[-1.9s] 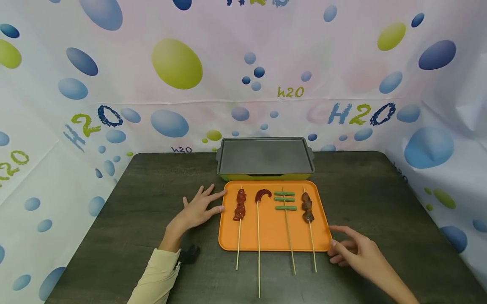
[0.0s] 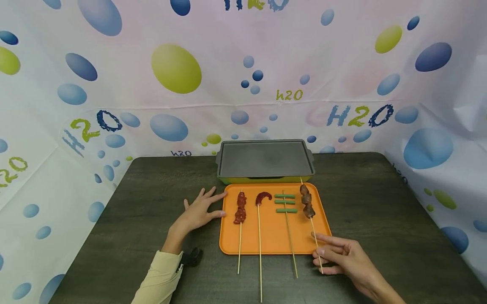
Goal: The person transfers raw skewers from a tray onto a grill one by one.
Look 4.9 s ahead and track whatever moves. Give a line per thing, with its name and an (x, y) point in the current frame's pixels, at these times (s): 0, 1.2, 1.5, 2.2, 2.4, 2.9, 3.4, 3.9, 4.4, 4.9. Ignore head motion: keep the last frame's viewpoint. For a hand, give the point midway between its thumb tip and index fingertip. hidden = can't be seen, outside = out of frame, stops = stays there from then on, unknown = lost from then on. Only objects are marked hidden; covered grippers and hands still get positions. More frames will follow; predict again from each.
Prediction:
brown meat skewer: (307, 203) (262, 174) (251, 166) (241, 154) (238, 155) stops
right hand: (315, 242) (266, 211) (256, 201) (241, 181) (238, 181) (238, 183) (248, 189) (266, 204) (288, 222) (298, 224)

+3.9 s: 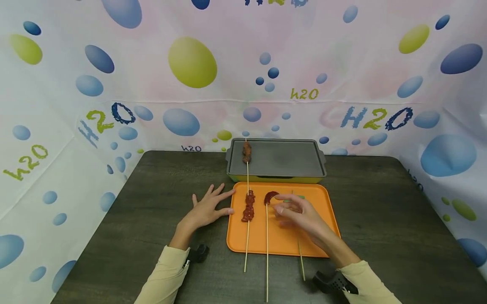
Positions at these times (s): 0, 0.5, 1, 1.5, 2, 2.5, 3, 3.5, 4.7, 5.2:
green vegetable skewer: (301, 198) (301, 198) (301, 198) (294, 206) (294, 206) (296, 205) (296, 204) (293, 195) (279, 160) (267, 152)
right hand: (276, 204) (298, 223) (307, 226) (301, 227) (299, 224) (295, 228) (297, 229) (297, 229) (280, 193) (269, 182)

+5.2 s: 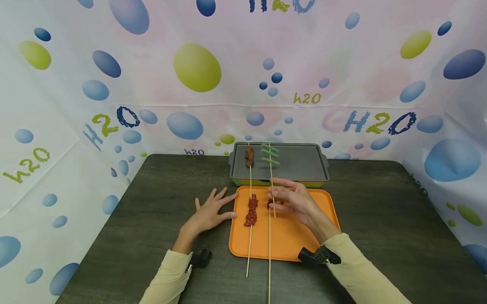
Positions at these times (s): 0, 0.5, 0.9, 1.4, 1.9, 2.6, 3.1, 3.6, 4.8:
curled red octopus tentacle skewer: (270, 203) (270, 203) (270, 203) (270, 203) (270, 203) (270, 203) (270, 203) (270, 203) (278, 196)
right hand: (272, 185) (271, 179) (272, 178) (274, 179) (287, 192) (298, 232) (290, 255) (279, 257) (281, 256)

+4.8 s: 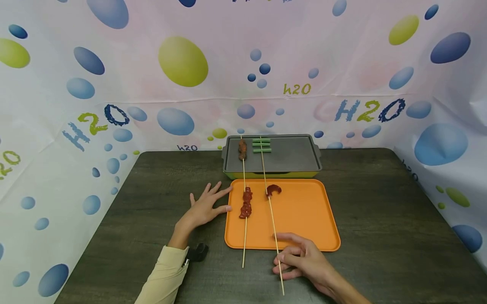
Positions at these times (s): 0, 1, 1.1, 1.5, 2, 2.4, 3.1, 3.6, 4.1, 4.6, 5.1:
curled red octopus tentacle skewer: (271, 189) (280, 177) (280, 173) (284, 158) (284, 144) (281, 142) (284, 138) stops
right hand: (275, 247) (285, 238) (286, 234) (289, 218) (291, 195) (289, 187) (290, 178) (289, 177) (293, 175) (284, 191) (255, 221)

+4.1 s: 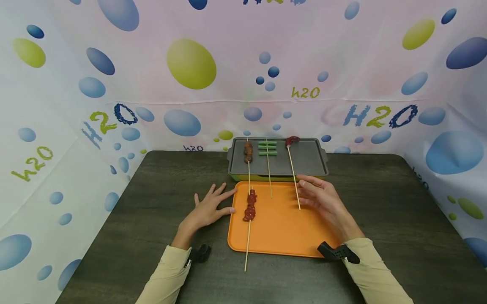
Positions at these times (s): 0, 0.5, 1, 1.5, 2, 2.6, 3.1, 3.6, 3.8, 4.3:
red meat skewer: (250, 207) (250, 207) (250, 207) (252, 206) (255, 200) (257, 192) (290, 163) (308, 160) (312, 157) hidden
right hand: (298, 180) (289, 196) (259, 225) (253, 225) (254, 226) (260, 218) (293, 190) (310, 179) (313, 175) unknown

